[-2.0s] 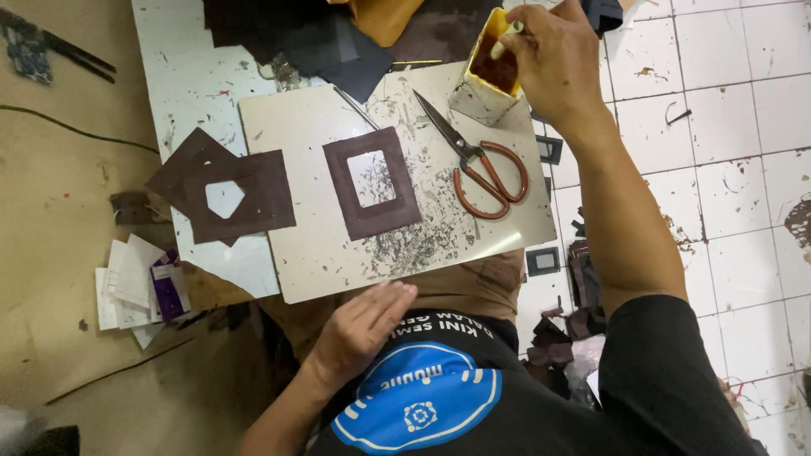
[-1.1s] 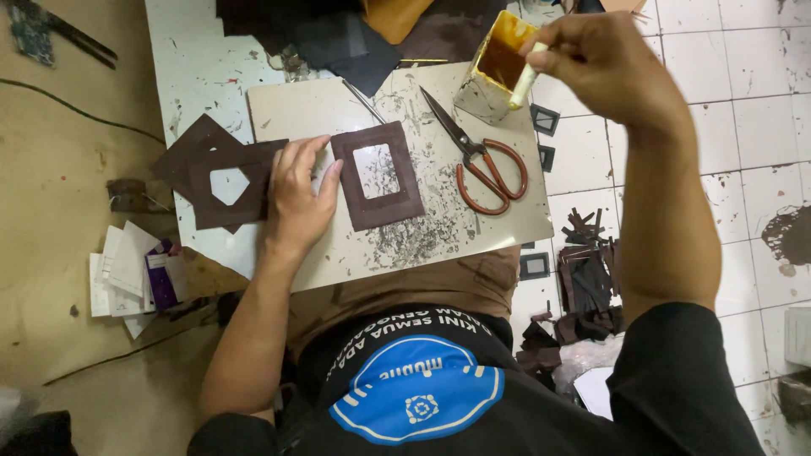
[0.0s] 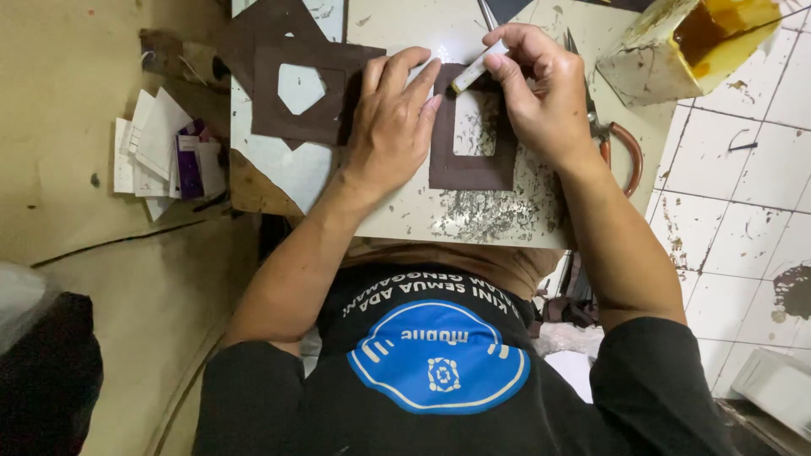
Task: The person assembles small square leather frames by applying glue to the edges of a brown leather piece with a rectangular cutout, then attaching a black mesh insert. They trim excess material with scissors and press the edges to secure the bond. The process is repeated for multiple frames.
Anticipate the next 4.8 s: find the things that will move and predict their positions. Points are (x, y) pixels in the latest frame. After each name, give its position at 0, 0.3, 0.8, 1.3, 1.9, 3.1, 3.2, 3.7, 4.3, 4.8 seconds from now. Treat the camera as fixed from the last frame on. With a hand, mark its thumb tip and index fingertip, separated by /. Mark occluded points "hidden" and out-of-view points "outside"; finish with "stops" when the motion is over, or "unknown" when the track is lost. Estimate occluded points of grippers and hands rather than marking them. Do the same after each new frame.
white glue applicator stick: (479, 67) (476, 65) (470, 93) (466, 138) (590, 187) (471, 123) (469, 131) (476, 184) (790, 137) (760, 53)
brown leather frame with rectangular cutout: (475, 127) (475, 126) (473, 129) (478, 124) (487, 153) (477, 152) (478, 150) (485, 146) (498, 198) (476, 174)
left hand: (439, 95)/(436, 57) (440, 97)/(438, 53) (436, 97)/(442, 58) (439, 95)/(441, 57) (501, 128)/(520, 126) (439, 151)/(424, 111) (438, 151)/(425, 112) (437, 149)/(426, 125) (450, 206)/(478, 207) (508, 134)/(525, 120)
right hand: (489, 55)/(486, 43) (485, 51)/(483, 43) (478, 85)/(470, 72) (466, 135)/(469, 120) (622, 185)/(618, 152) (478, 118)/(475, 111) (477, 129)/(474, 118) (484, 182)/(476, 167) outside/(797, 177) (794, 50)/(806, 53)

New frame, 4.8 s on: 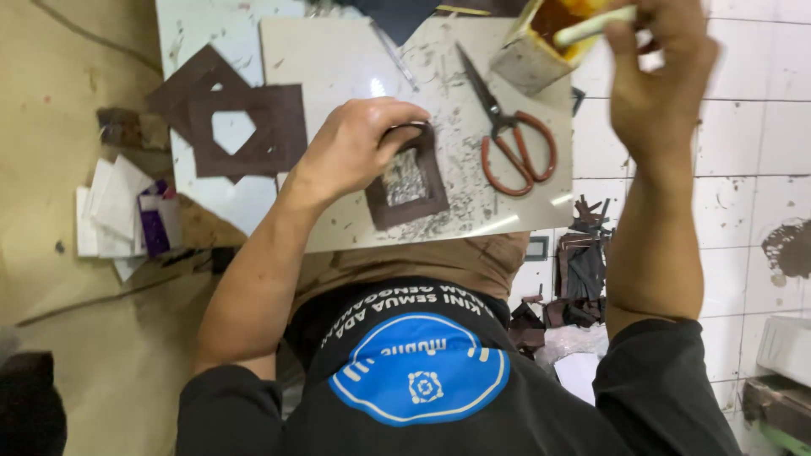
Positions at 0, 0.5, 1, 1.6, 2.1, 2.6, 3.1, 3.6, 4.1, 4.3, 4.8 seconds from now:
white glue applicator stick: (593, 27) (559, 10) (548, 60) (378, 137) (370, 152) (383, 204) (495, 206) (464, 181) (356, 159) (355, 156) (361, 186)
left hand: (414, 132)/(425, 118) (349, 129)/(338, 104) (354, 133)/(339, 109) (355, 137)/(343, 114) (355, 136)/(344, 124) (359, 137)/(343, 132) (380, 156)/(371, 153) (440, 121)/(444, 106) (343, 156)/(332, 138) (345, 159)/(332, 144) (343, 159)/(330, 159)
right hand: (618, 19)/(623, 19) (562, 1)/(573, 11) (560, 40)/(551, 37) (389, 133)/(377, 118) (368, 142)/(369, 139) (384, 202)/(381, 191) (512, 205)/(511, 184) (480, 180)/(477, 160) (364, 154)/(362, 145) (365, 149)/(359, 142) (372, 179)/(363, 176)

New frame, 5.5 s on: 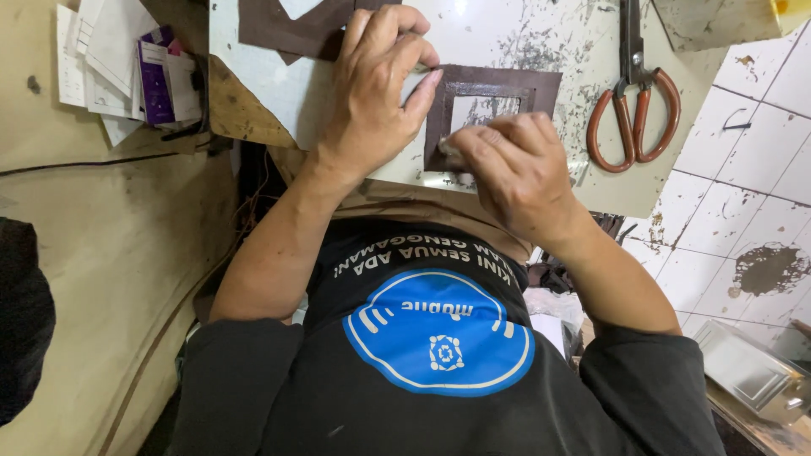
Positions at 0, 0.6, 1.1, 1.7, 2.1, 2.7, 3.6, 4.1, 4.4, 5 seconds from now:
white glue applicator stick: (452, 146) (719, 100) (624, 72) (599, 82) (609, 88) (618, 85) (622, 95) stops
brown leather frame with rectangular cutout: (489, 120) (489, 118) (581, 98) (467, 95) stops
black mesh insert: hidden hidden hidden hidden hidden hidden (591, 46) (559, 86) (502, 156) (474, 102)
left hand: (438, 71)/(426, 69) (444, 74)/(438, 76) (653, 113)/(670, 92) (437, 173)/(424, 152) (466, 87)/(485, 57) outside (521, 117)/(523, 69) (508, 118)/(499, 102) (488, 159)/(499, 137) (446, 128)/(439, 140)
right hand: (454, 157)/(454, 137) (746, 127)/(794, 119) (649, 103)/(664, 110) (642, 94)/(645, 115) (677, 98)/(675, 91) (657, 121)/(682, 101) (597, 59)/(586, 48) (562, 103)/(587, 72) (510, 167)/(513, 153) (510, 104)/(516, 120)

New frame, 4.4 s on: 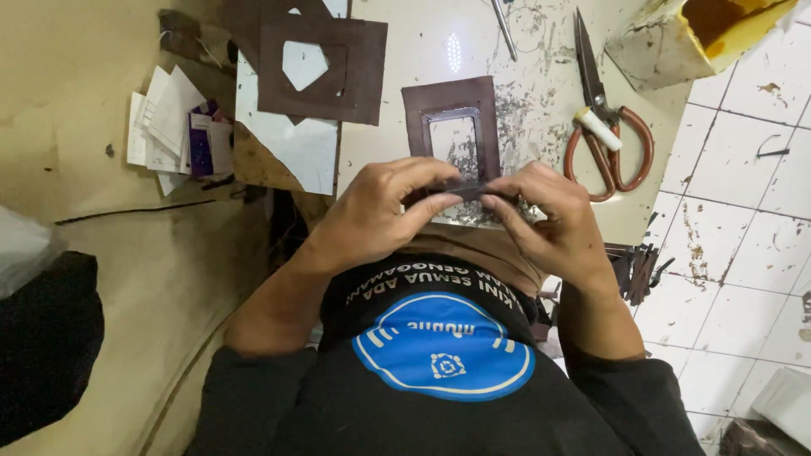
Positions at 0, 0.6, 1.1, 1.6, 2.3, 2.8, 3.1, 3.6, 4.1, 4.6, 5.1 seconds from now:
black mesh insert: (465, 190) (449, 147) stops
left hand: (455, 193)/(463, 175) (428, 170)/(424, 180) (428, 159)/(419, 177) (432, 159)/(419, 176) (429, 163)/(407, 180) (410, 160)/(410, 144) (434, 154)/(429, 117) (409, 139)/(425, 115) (393, 137)/(422, 112) (432, 204)/(439, 186) (463, 205)/(470, 185)
right hand: (480, 200)/(481, 187) (481, 147)/(489, 160) (481, 138)/(495, 160) (478, 136)/(496, 158) (501, 130)/(518, 132) (530, 129)/(532, 114) (450, 152)/(450, 136) (470, 140)/(467, 130) (446, 222)/(442, 214) (490, 205)/(483, 198) (487, 162)/(480, 151)

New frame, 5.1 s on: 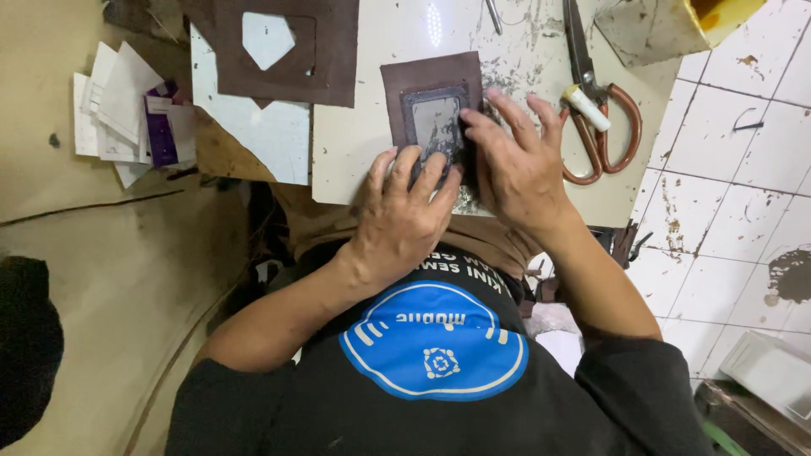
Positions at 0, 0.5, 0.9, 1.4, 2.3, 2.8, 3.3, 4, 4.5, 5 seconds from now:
white glue applicator stick: (587, 108) (587, 108) (587, 108) (590, 103) outside outside hidden hidden hidden hidden
brown leather frame with rectangular cutout: (435, 120) (438, 125) (456, 121) (456, 164) (451, 165) (457, 169) (469, 166) (496, 145) (474, 118) (473, 118)
black mesh insert: (436, 128) (441, 134) (456, 131) (449, 166) (446, 167) (452, 172) (465, 170) (489, 144) (469, 117) (468, 119)
scissors with red-brown handles: (588, 91) (588, 91) (588, 91) (588, 91) (588, 91) (588, 89) (593, 137) (501, 269) (480, 248) (461, 250)
left hand: (449, 192)/(456, 171) (398, 148)/(364, 88) (453, 124)/(410, 46) (461, 104)/(466, 10) (395, 199)/(357, 125) (404, 214)/(376, 144) (421, 233)/(421, 214) (438, 164)/(444, 163) (422, 129)/(429, 123) (418, 142)/(420, 121)
right hand: (473, 146)/(466, 134) (516, 142)/(511, 120) (513, 156)/(511, 131) (601, 116)/(612, 89) (548, 5)/outside (587, 98)/(595, 77) (585, 183)/(611, 139) (544, 299)/(480, 275) (527, 271)/(455, 255) (506, 261)/(439, 255)

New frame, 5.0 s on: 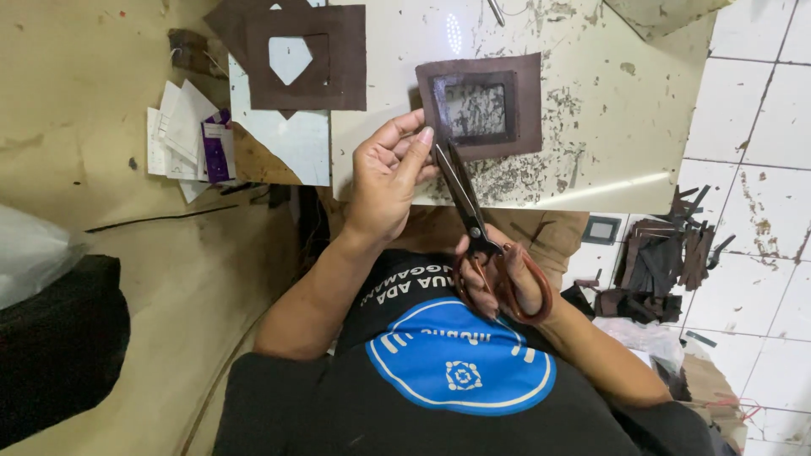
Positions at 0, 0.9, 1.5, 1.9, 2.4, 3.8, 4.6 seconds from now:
brown leather frame with rectangular cutout: (480, 108) (481, 109) (489, 109) (493, 109) (493, 113) (494, 121) (495, 122)
black mesh insert: (475, 109) (476, 113) (484, 111) (487, 113) (487, 116) (487, 126) (492, 125)
scissors with red-brown handles: (482, 243) (465, 237) (472, 237) (474, 230) (473, 223) (474, 212) (492, 212)
left hand: (425, 135)/(429, 115) (430, 138)/(428, 113) (432, 110)/(432, 89) (435, 114)/(431, 98) (435, 119)/(432, 103) (435, 125)/(433, 109) (435, 122)/(435, 110)
right hand: (519, 246)/(454, 246) (486, 245)/(441, 232) (485, 249)/(449, 241) (492, 236)/(450, 228) (483, 232)/(447, 223) (483, 220)/(449, 209) (510, 221)/(463, 207)

